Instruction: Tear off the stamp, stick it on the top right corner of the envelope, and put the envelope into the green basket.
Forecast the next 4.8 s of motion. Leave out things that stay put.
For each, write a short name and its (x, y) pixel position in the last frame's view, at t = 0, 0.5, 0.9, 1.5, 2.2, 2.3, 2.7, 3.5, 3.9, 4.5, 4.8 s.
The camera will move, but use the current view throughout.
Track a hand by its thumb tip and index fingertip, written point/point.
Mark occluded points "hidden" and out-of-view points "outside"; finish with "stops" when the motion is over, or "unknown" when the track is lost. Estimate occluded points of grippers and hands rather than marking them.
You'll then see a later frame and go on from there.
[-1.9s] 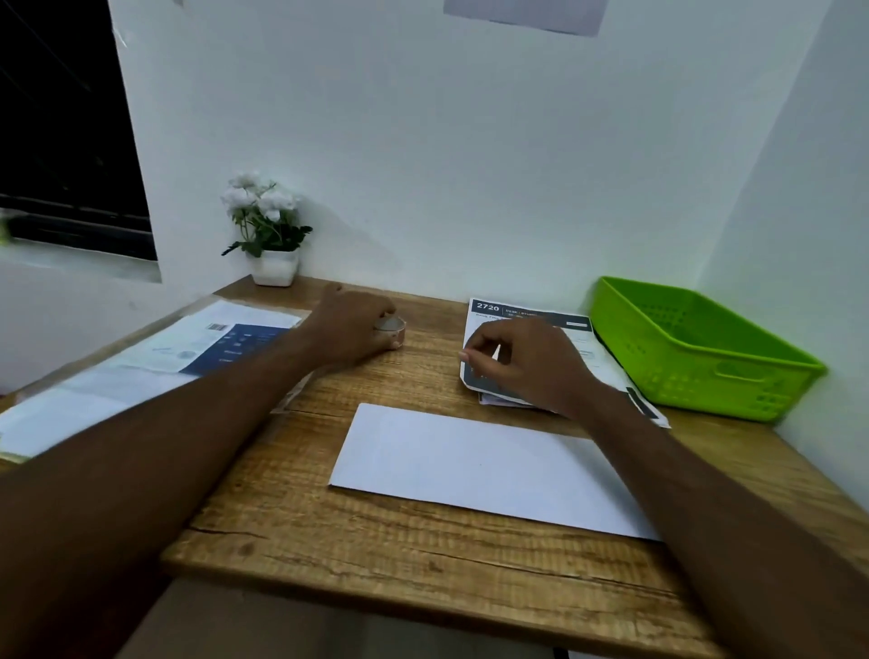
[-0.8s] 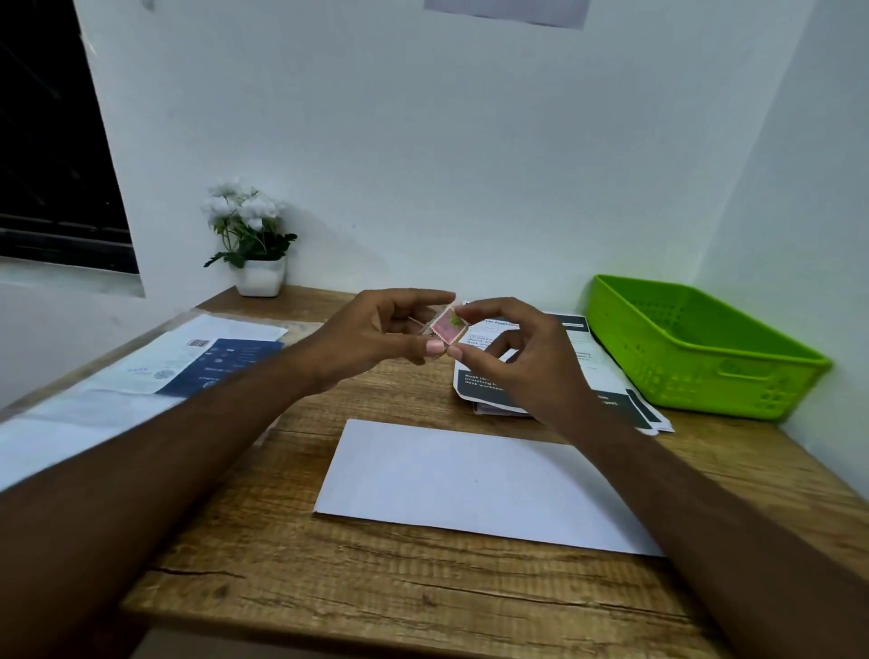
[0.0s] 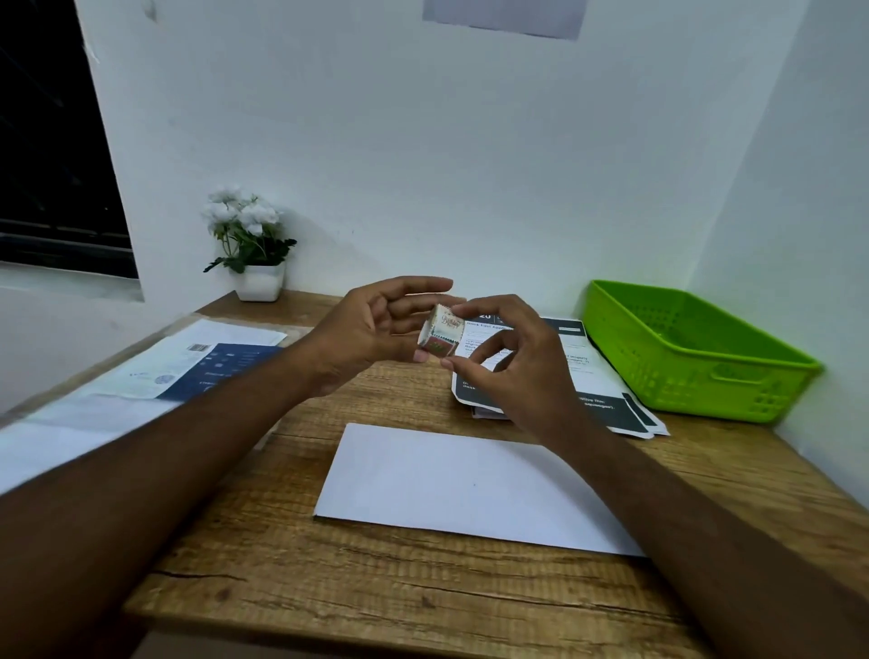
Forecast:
roll of stamps: (440, 332) (441, 329) (441, 328) (443, 329) (440, 339) (440, 340) (424, 353) (380, 342) stops
small postage stamp: hidden hidden hidden (445, 326) (452, 325) (452, 324) (486, 294) (471, 321) (499, 324) (556, 362) (614, 443)
left hand: (428, 362)/(446, 293) (438, 363)/(451, 308) (435, 364)/(449, 309) (432, 370)/(450, 312) (434, 373)/(450, 317) (434, 374)/(450, 317) (421, 383)/(444, 331) (373, 353)/(389, 311) (385, 345)/(395, 314) (509, 497)/(529, 446) (494, 494)/(527, 439)
right hand: (442, 360)/(459, 315) (439, 359)/(456, 310) (448, 351)/(461, 310) (448, 348)/(465, 345) (467, 324)/(481, 327) (469, 325)/(480, 327) (489, 306)/(497, 314) (482, 326)/(475, 315) (498, 332)/(510, 297) (550, 354)/(550, 361) (613, 445)/(610, 440)

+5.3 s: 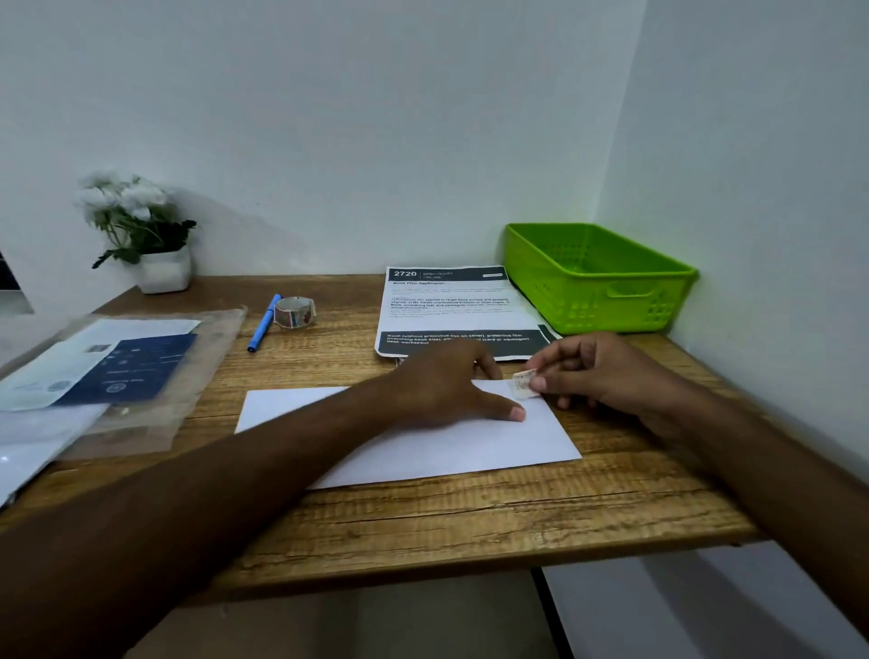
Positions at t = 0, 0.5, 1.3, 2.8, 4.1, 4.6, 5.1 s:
small postage stamp: (525, 385) (527, 378) (526, 362) (526, 364) (524, 366) (527, 367) (543, 357)
plain white envelope: (405, 432) (405, 429) (404, 425) (405, 426) (390, 422) (390, 422) (403, 403)
left hand: (523, 411)/(500, 377) (506, 382)/(504, 370) (507, 349)/(512, 347) (513, 349)/(516, 349) (491, 348)/(513, 323) (501, 352)/(526, 319) (510, 320)/(511, 298)
right hand: (527, 386)/(525, 373) (522, 376)/(529, 370) (526, 357)/(529, 350) (519, 357)/(531, 349) (519, 364)/(515, 367) (514, 386)/(519, 375) (534, 342)/(526, 355)

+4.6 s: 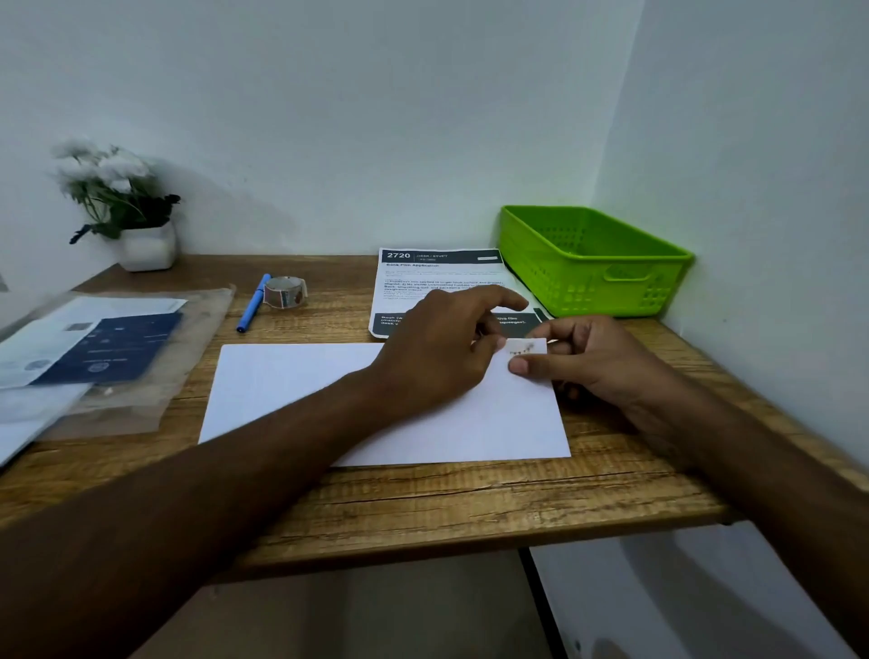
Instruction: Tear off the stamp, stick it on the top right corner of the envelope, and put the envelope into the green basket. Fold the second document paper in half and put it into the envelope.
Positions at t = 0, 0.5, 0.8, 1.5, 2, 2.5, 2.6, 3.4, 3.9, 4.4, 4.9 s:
small postage stamp: (524, 349) (541, 339) (581, 286) hidden hidden hidden hidden hidden hidden hidden hidden
plain white envelope: (388, 401) (402, 382) (476, 303) (662, 232) (685, 239) (656, 245) (652, 243) (620, 264) stops
left hand: (498, 334)/(524, 300) (510, 300)/(511, 278) (520, 337)/(488, 356) (642, 282)/(580, 244) (620, 257)/(597, 242) (587, 244)/(579, 251) (590, 245)/(571, 256) (547, 248)/(548, 246) (423, 279)/(427, 288) (370, 310)/(372, 305) (383, 338)/(385, 328)
right hand: (511, 368)/(516, 357) (532, 323)/(523, 337) (584, 273)/(574, 278) (682, 252)/(681, 242) (692, 237)/(695, 241) (654, 257)/(643, 252) (654, 256)/(640, 251) (614, 264)/(615, 238) (506, 267)/(485, 267) (383, 324)/(398, 315) (397, 340)/(406, 326)

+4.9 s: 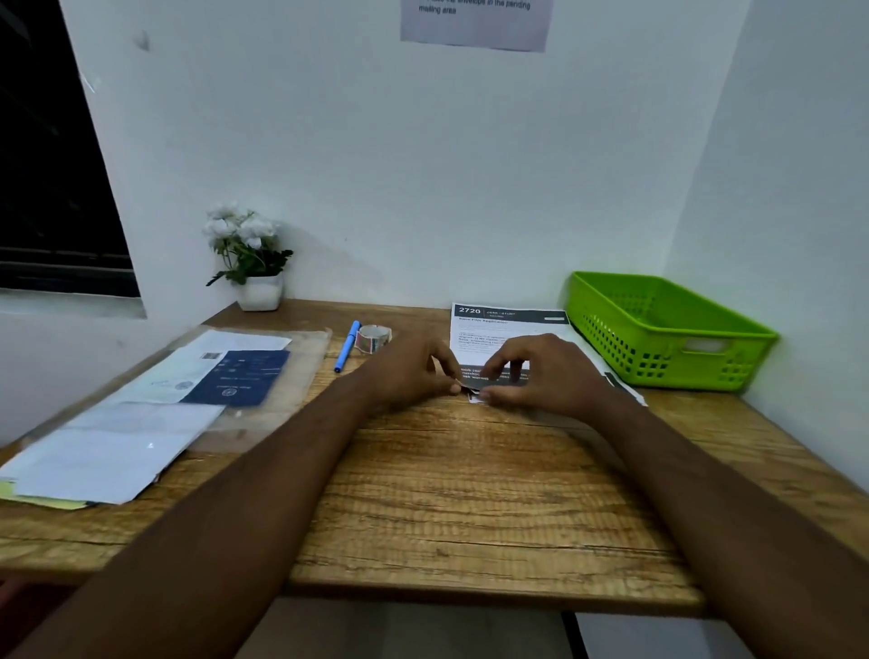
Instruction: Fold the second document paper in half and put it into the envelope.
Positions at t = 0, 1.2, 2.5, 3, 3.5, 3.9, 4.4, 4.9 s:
printed sheet numbered 2720: (523, 345) (473, 407) (476, 422) (474, 425) (467, 423) (467, 431) (468, 440) (466, 442)
left hand: (462, 390)/(464, 381) (365, 473)/(370, 455) (417, 365)/(426, 357) (407, 382)/(414, 361) (398, 375)/(393, 333) (389, 324)/(388, 339) (417, 391)/(414, 366) (429, 399)/(417, 369)
right hand: (477, 393)/(484, 380) (578, 490)/(577, 480) (521, 371)/(529, 340) (512, 385)/(534, 318) (523, 379)/(522, 329) (536, 388)/(523, 375) (525, 405)/(514, 378) (523, 396)/(518, 368)

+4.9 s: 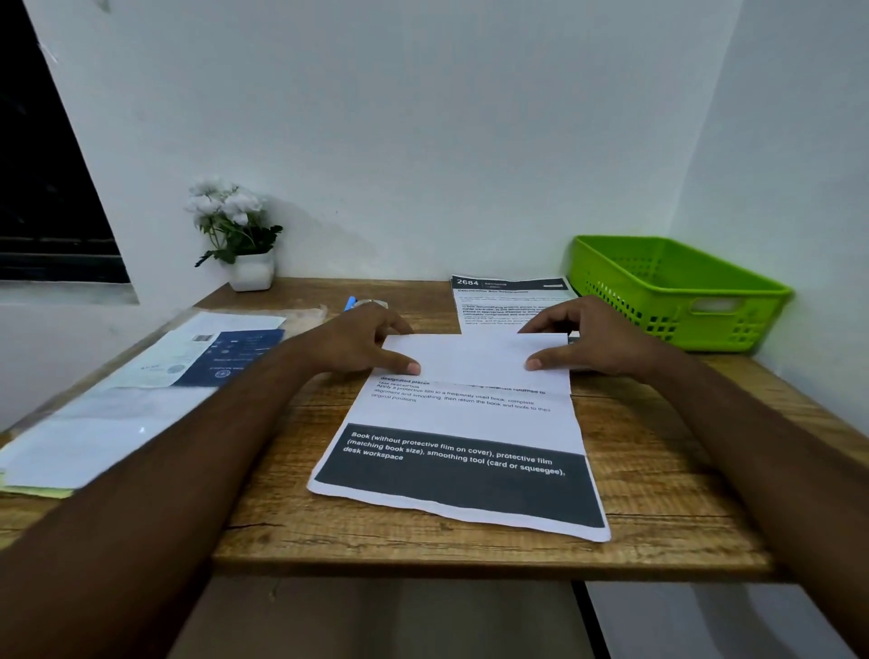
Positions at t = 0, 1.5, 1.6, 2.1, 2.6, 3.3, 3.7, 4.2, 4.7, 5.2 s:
printed sheet numbered 2720: (468, 414) (486, 431) (486, 430) (484, 387) (485, 388) (484, 425) stops
left hand: (429, 372)/(416, 342) (425, 405)/(438, 365) (427, 409)/(444, 367) (429, 377)/(421, 346) (432, 395)/(426, 380) (440, 429)/(449, 392) (429, 427)/(437, 410) (400, 407)/(413, 394) (403, 358)/(405, 349) (396, 360)/(396, 357)
right hand: (526, 365)/(520, 336) (543, 425)/(505, 378) (542, 432)/(507, 383) (532, 382)/(542, 357) (549, 404)/(532, 385) (488, 439)/(464, 408) (509, 440)/(489, 417) (541, 384)/(530, 390) (491, 379)/(480, 377) (414, 392)/(411, 389)

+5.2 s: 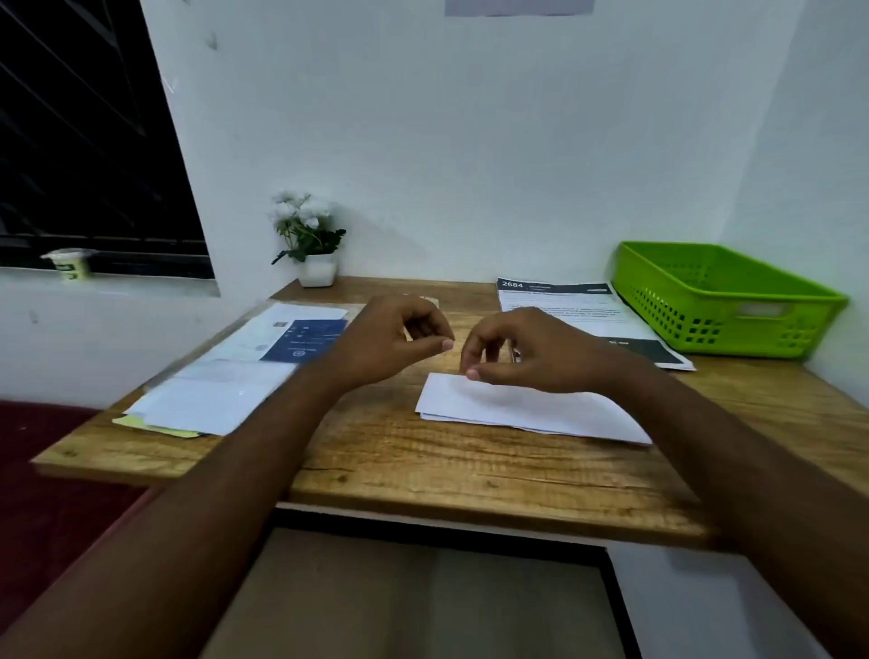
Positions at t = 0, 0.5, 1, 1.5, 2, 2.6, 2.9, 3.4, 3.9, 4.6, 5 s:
white envelope with yellow flap strip: (210, 391) (210, 391) (210, 391) (199, 391) (245, 378) (369, 316) (413, 278) (441, 302) (456, 294) (447, 305) (381, 280)
left hand: (451, 345)/(451, 342) (194, 368)/(195, 367) (159, 421)/(154, 398) (172, 418)/(164, 390) (180, 391)/(185, 372) (320, 272)/(322, 251) (395, 223)/(406, 215) (457, 254)/(460, 251) (498, 338)/(518, 244) (489, 344)/(500, 246) (435, 318)/(431, 223)
right hand: (466, 372)/(464, 370) (221, 421)/(223, 412) (188, 432)/(199, 418) (206, 409)/(214, 406) (263, 359)/(252, 364) (503, 271)/(499, 245) (559, 265)/(554, 242) (526, 298)/(523, 288) (527, 310)/(527, 291) (520, 312)/(520, 298) (522, 400)/(520, 369)

